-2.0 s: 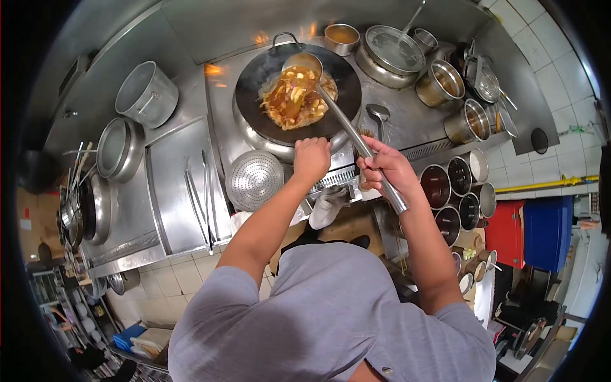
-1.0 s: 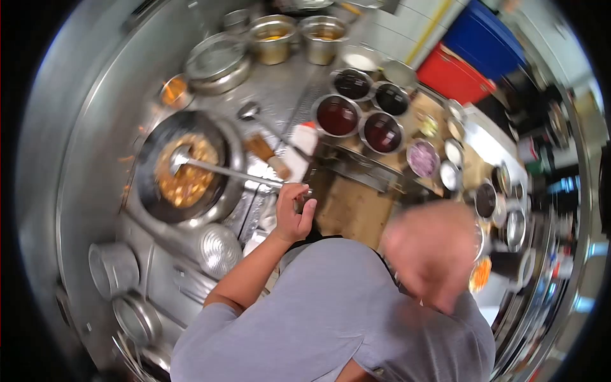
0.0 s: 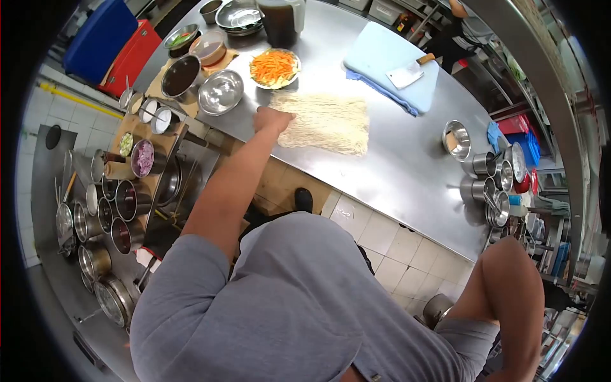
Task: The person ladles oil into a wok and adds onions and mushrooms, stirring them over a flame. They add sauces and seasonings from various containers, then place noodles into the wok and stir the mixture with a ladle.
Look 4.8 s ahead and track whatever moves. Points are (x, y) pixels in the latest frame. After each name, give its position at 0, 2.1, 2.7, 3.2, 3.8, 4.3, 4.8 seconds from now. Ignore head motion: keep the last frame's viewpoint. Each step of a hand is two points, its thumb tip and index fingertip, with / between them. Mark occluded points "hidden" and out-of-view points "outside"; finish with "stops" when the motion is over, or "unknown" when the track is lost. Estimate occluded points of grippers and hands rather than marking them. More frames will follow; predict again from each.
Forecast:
long steel ladle: (186, 317) (186, 317) (146, 327) (132, 329) (142, 331) (128, 327) (151, 334)
block of thin noodles: (321, 123) (130, 321) (189, 376) (179, 350) (181, 342) (181, 338) (183, 333)
left hand: (292, 114)/(263, 114) (154, 356)/(148, 350) outside (178, 362)/(186, 362) (182, 355)/(190, 362) (179, 355)/(183, 354) (193, 358)/(197, 358)
right hand: outside (88, 270)/(82, 270) (149, 310)/(145, 315) (131, 304)/(128, 311) (137, 303)/(136, 310) (127, 305)/(122, 313) (146, 305)/(143, 315)

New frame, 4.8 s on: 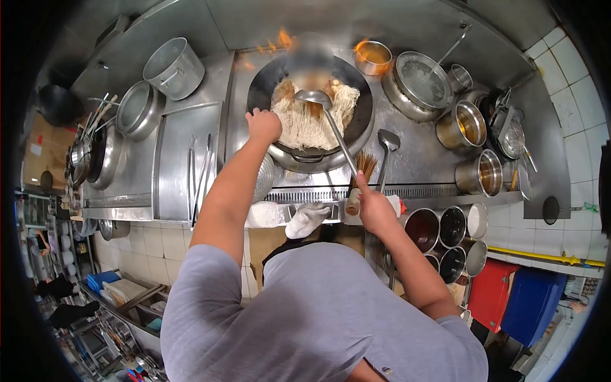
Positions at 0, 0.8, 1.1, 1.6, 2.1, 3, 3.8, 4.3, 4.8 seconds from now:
long steel ladle: (340, 141) (333, 148) (312, 146) (292, 150) (289, 143) (441, 95) (450, 101) (486, 138) (439, 136)
left hand: (272, 123)/(269, 121) (289, 144)/(286, 136) (268, 194)/(272, 183) (205, 332)/(171, 350) (163, 352)/(154, 364) (324, 159)/(318, 162) (361, 180)/(364, 173) (383, 141)/(385, 140) (376, 144)/(373, 144)
right hand: (357, 200)/(359, 174) (354, 200)/(358, 175) (341, 203)/(344, 179) (337, 197)/(337, 174) (334, 183)/(332, 159) (425, 132)/(434, 116) (447, 111)/(444, 110) (473, 196)/(464, 181) (414, 231)/(423, 202)

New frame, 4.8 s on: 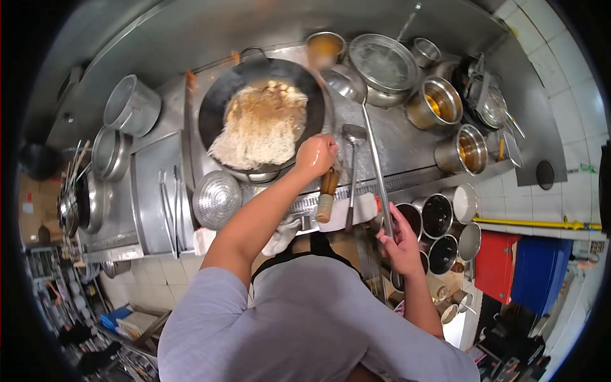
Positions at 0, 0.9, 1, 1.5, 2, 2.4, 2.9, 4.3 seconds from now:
long steel ladle: (373, 148) (266, 163) (263, 171) (290, 180) (294, 181) (270, 167) (273, 162) (299, 142)
left hand: (333, 147)/(329, 148) (272, 185)/(272, 181) (271, 186)/(271, 182) (269, 187)/(269, 183) (269, 187)/(270, 180) (267, 188)/(269, 181) (266, 190)/(269, 180) (272, 193)/(270, 175)
right hand: (383, 238)/(390, 205) (301, 204)/(293, 186) (298, 206)/(291, 188) (310, 224)/(309, 206) (316, 223)/(315, 205) (299, 209)/(295, 190) (300, 200)/(297, 183) (325, 184)/(322, 167)

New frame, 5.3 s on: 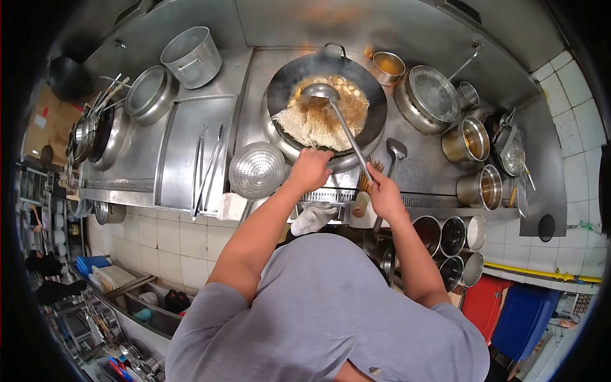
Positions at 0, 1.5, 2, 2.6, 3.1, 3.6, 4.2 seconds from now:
long steel ladle: (349, 136) (361, 148) (372, 152) (353, 149) (354, 152) (346, 151) (344, 162)
right hand: (372, 182)/(369, 164) (376, 199)/(374, 183) (385, 204)/(384, 186) (369, 197)/(368, 177) (372, 201)/(371, 182) (366, 198)/(364, 181) (364, 211)/(361, 191)

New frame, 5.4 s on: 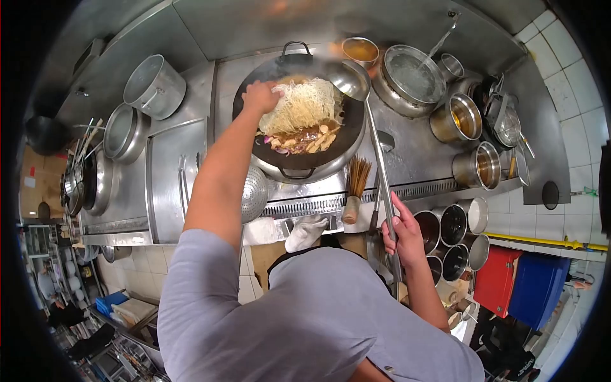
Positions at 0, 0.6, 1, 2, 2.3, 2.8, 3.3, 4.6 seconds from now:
long steel ladle: (377, 148) (335, 134) (315, 146) (323, 166) (305, 162) (325, 154) (331, 173) (333, 143)
left hand: (282, 94)/(272, 84) (297, 156)/(297, 149) (310, 178)/(309, 176) (309, 179)/(306, 179) stops
right hand: (393, 217)/(392, 195) (363, 193)/(362, 170) (353, 202)/(348, 181) (349, 216)/(347, 196) (339, 210)/(335, 189) (352, 204)/(350, 185) (359, 230)/(357, 208) (354, 187)/(351, 169)

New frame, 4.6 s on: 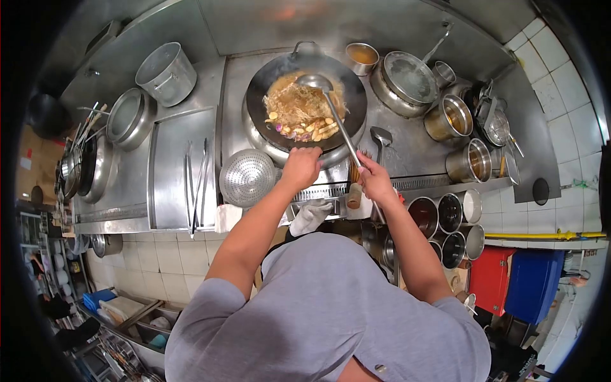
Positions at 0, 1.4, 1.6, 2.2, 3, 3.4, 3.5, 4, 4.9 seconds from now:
long steel ladle: (342, 126) (348, 124) (348, 128) (348, 147) (340, 151) (348, 152) (352, 144) (360, 147) (335, 159)
right hand: (360, 167)/(358, 151) (364, 162)/(363, 148) (363, 162)/(361, 148) (370, 192)/(368, 176) (369, 196)/(364, 179) (381, 198)/(374, 181) (383, 196)/(377, 179) (379, 193)/(376, 178) (364, 206)/(359, 188)

